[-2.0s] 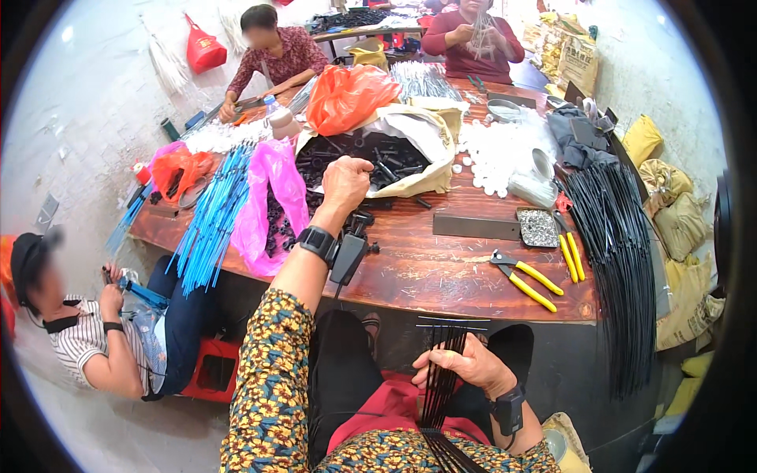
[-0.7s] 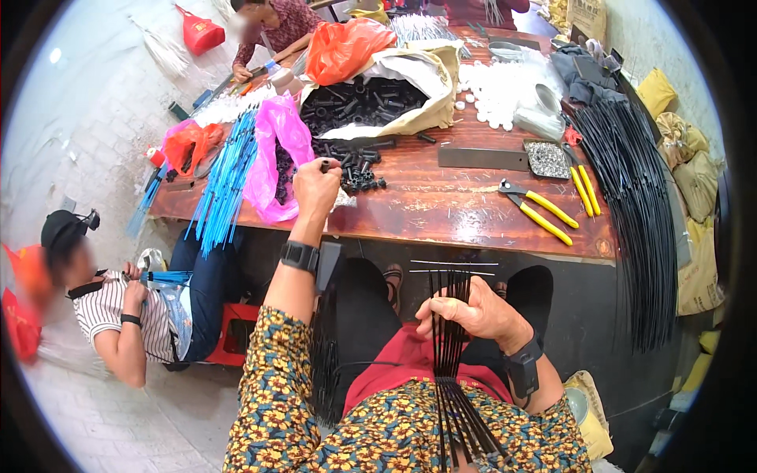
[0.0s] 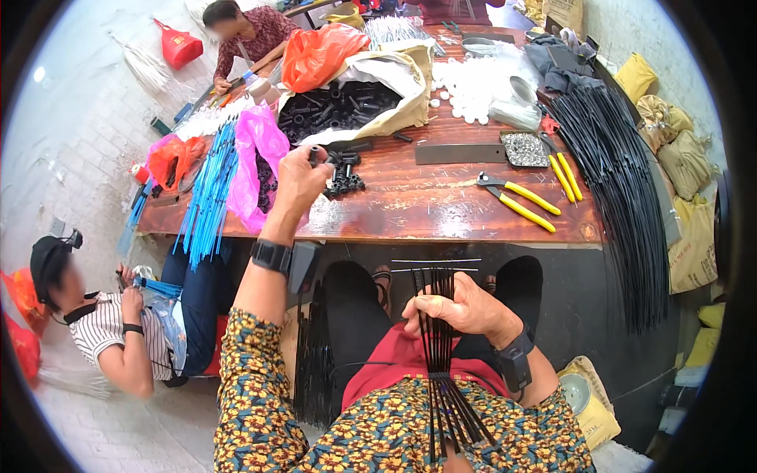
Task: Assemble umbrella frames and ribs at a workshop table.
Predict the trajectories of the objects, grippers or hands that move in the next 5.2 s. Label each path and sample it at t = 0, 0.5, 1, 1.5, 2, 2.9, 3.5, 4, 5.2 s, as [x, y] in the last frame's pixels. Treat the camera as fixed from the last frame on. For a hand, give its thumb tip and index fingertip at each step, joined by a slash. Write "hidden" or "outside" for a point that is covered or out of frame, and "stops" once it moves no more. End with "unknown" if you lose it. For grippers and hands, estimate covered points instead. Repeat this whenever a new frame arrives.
long black plastic umbrella runner: [315, 156] [376, 215] [367, 241] [372, 244] [372, 243] [372, 244] [375, 244] [382, 248] [381, 258]
left hand: [330, 166]/[325, 164] [391, 216]/[383, 214] [392, 230]/[399, 217] [396, 239]/[400, 216] [396, 239]/[405, 219] [395, 244]/[405, 220] [399, 242]/[402, 214] [402, 246]/[407, 216] [404, 243]/[408, 234]
right hand: [421, 302]/[412, 317] [420, 302]/[412, 316] [418, 291]/[409, 307] [417, 292]/[409, 308] [416, 291]/[409, 309] [417, 292]/[411, 308] [421, 291]/[414, 308] [418, 290]/[412, 307] [415, 287]/[414, 296]

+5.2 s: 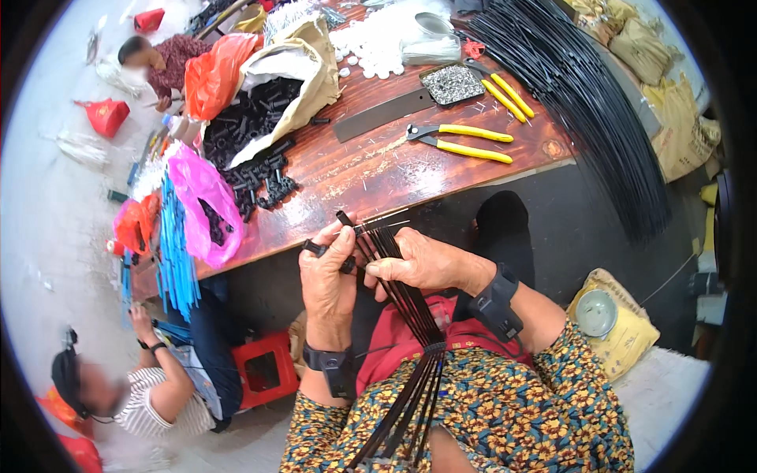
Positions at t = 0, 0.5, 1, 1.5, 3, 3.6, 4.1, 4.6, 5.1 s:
long black plastic umbrella runner: [328, 254] [324, 255] [327, 260] [333, 263] [334, 263] [346, 259] [323, 241] [349, 179] [354, 190]
short black plastic umbrella top notch: [347, 222] [341, 221] [343, 229] [345, 233] [351, 231] [369, 219] [376, 210] [370, 213] hidden
left hand: [344, 231]/[348, 220] [341, 233]/[337, 219] [337, 241]/[339, 224] [336, 245]/[346, 223] [339, 246]/[329, 212] [368, 247]/[352, 205] [318, 236]/[324, 218] [349, 174]/[355, 160] [352, 192]/[356, 166]
right hand: [371, 272]/[376, 280] [370, 248]/[391, 254] [366, 254]/[376, 261] [370, 258]/[389, 269] [373, 248]/[375, 250] [382, 253]/[365, 235] [389, 240]/[377, 233] [386, 243]/[374, 236] [382, 242]/[375, 240]

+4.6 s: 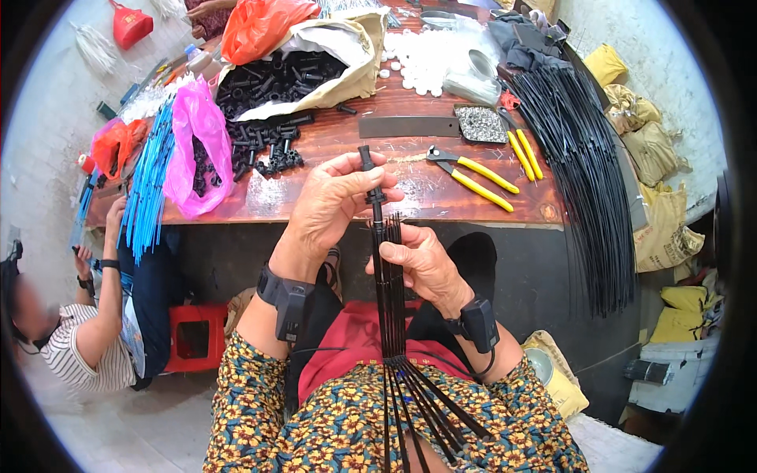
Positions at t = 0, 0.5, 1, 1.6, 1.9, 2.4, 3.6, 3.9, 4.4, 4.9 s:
bundle of black umbrella ribs: [393, 329] [391, 330] [391, 330] [390, 332] [391, 331] [391, 331] [397, 326] [400, 319] [389, 304] [375, 304]
long black plastic umbrella runner: [370, 174] [370, 186] [376, 185] [372, 192] [380, 193] [376, 195] [346, 196] [357, 188] [350, 167] [323, 177]
left hand: [374, 170]/[381, 159] [370, 188]/[377, 164] [380, 189]/[386, 171] [376, 199]/[388, 173] [381, 206]/[388, 153] [373, 234]/[393, 192] [349, 232]/[331, 191] [305, 221]/[297, 166] [349, 227]/[329, 204] [334, 201]/[326, 191]
right hand: [385, 247]/[372, 237] [381, 245]/[372, 241] [386, 242]/[377, 238] [385, 247]/[375, 239] [391, 246]/[380, 238] [386, 243]/[374, 235] [365, 252]/[347, 235] [371, 246]/[356, 229] [358, 224]/[349, 206] [336, 230]/[327, 204]

